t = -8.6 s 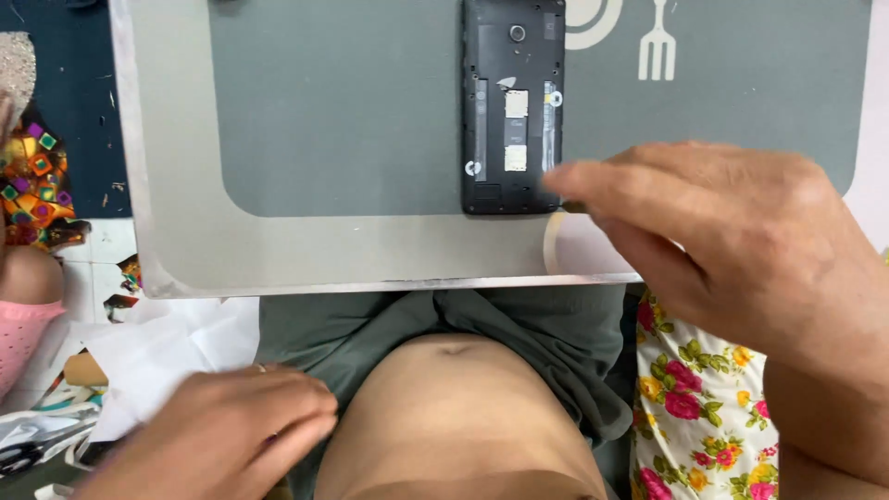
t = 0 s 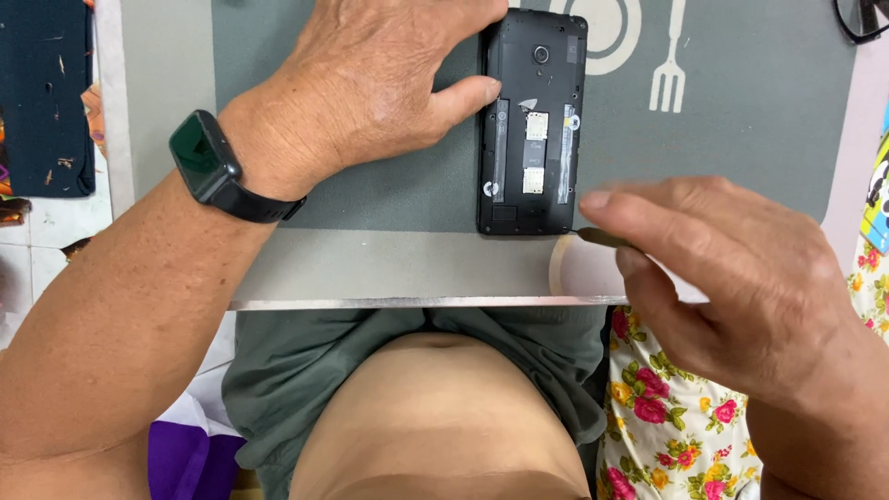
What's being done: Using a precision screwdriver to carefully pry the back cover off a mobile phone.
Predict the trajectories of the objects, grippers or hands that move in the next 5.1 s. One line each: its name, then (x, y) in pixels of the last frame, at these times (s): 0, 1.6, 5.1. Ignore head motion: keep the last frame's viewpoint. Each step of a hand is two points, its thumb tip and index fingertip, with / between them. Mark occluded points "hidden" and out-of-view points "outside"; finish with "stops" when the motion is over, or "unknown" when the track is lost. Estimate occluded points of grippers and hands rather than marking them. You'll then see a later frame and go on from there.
left hand: (488, 82)/(491, 16) (491, 87)/outside (450, 52)/(473, 6)
right hand: (646, 232)/(593, 206) (643, 220)/(609, 211) (640, 260)/(583, 245)

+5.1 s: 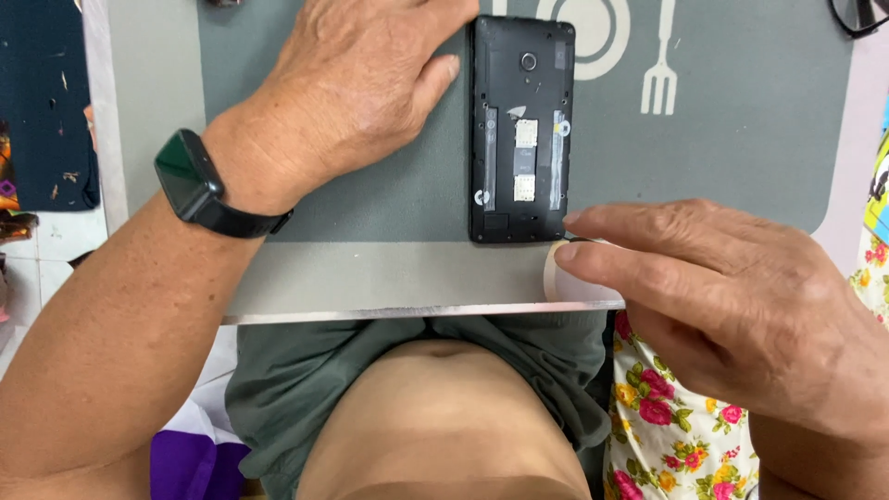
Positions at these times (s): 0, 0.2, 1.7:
left hand: (440, 62)/(461, 16) (460, 50)/(455, 30) unknown
right hand: (632, 271)/(574, 257) (620, 245)/(592, 226) (621, 253)/(589, 240)

